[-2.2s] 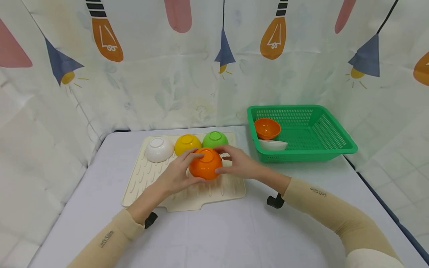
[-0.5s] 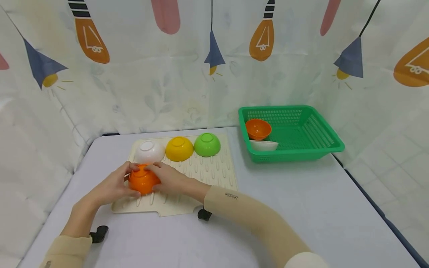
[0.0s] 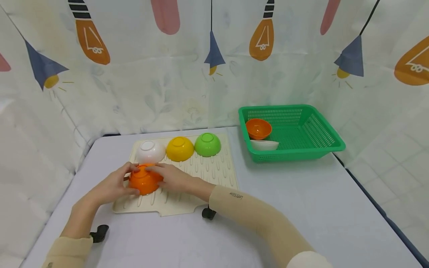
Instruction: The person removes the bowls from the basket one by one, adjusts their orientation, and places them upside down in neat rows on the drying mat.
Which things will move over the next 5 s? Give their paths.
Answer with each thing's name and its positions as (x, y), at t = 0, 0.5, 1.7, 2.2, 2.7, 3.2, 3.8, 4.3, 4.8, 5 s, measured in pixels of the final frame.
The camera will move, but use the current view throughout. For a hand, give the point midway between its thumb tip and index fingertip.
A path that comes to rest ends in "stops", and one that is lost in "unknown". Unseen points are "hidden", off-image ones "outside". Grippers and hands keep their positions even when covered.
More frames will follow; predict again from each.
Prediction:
orange bowl: (259, 129) (259, 129) (259, 129) (259, 129) (259, 129) (259, 129) (258, 128) (260, 124) (260, 112) (255, 111)
left hand: (131, 184) (128, 168) (116, 174) stops
right hand: (143, 177) (154, 189) (197, 156) (231, 116) (257, 102) (261, 118) (263, 123) (266, 117) (263, 105) (258, 103)

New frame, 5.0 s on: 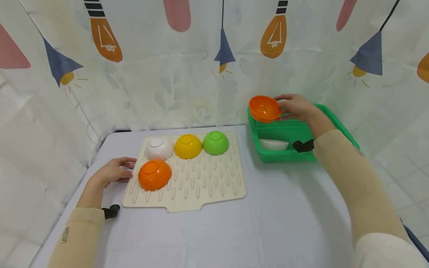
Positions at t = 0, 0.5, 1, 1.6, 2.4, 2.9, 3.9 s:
orange bowl: (265, 109) (243, 119) (226, 139) (221, 151) (213, 158) (211, 159) (210, 166)
left hand: (125, 170) (125, 170) (125, 169) (126, 162) (172, 154) (190, 155) (194, 163)
right hand: (268, 102) (247, 112) (229, 132) (223, 145) (217, 151) stops

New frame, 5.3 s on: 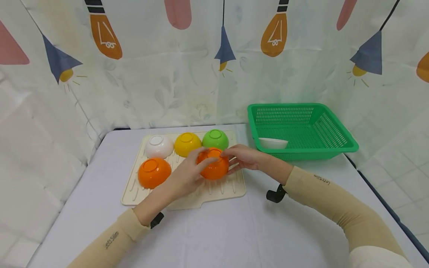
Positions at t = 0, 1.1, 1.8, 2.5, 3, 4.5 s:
orange bowl: (213, 164) (201, 164) (189, 169) stops
left hand: (204, 171) (193, 167) (178, 170) (175, 167) (145, 149) (125, 166)
right hand: (213, 159) (202, 163) (186, 167) (186, 166) (196, 170) (271, 130)

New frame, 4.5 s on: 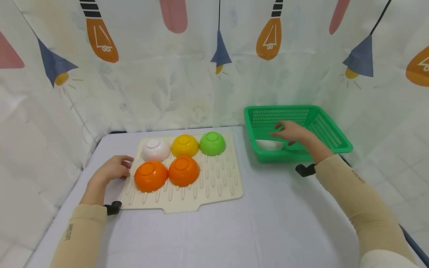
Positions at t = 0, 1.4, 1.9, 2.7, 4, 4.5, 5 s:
white bowl: (269, 145) (271, 131) (257, 129) (230, 147) (211, 158) (209, 159) (208, 160)
left hand: (121, 169) (122, 169) (121, 170) (122, 169) (139, 145) (180, 157) (186, 157)
right hand: (268, 132) (277, 126) (262, 124) (235, 142) (217, 153) stops

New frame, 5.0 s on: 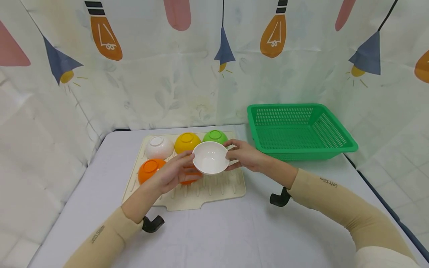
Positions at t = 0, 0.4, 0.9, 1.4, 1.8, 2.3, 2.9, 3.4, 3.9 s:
white bowl: (210, 159) (211, 159) (212, 163) (214, 164) (213, 164) (212, 164) (213, 160) (217, 162) (221, 164)
left hand: (189, 155) (189, 155) (195, 164) (200, 174) (199, 176) (199, 175) (199, 167) (206, 167) (209, 168)
right hand: (217, 153) (215, 147) (214, 151) (213, 156) (212, 162) (211, 162) (211, 163) (214, 164) (216, 165)

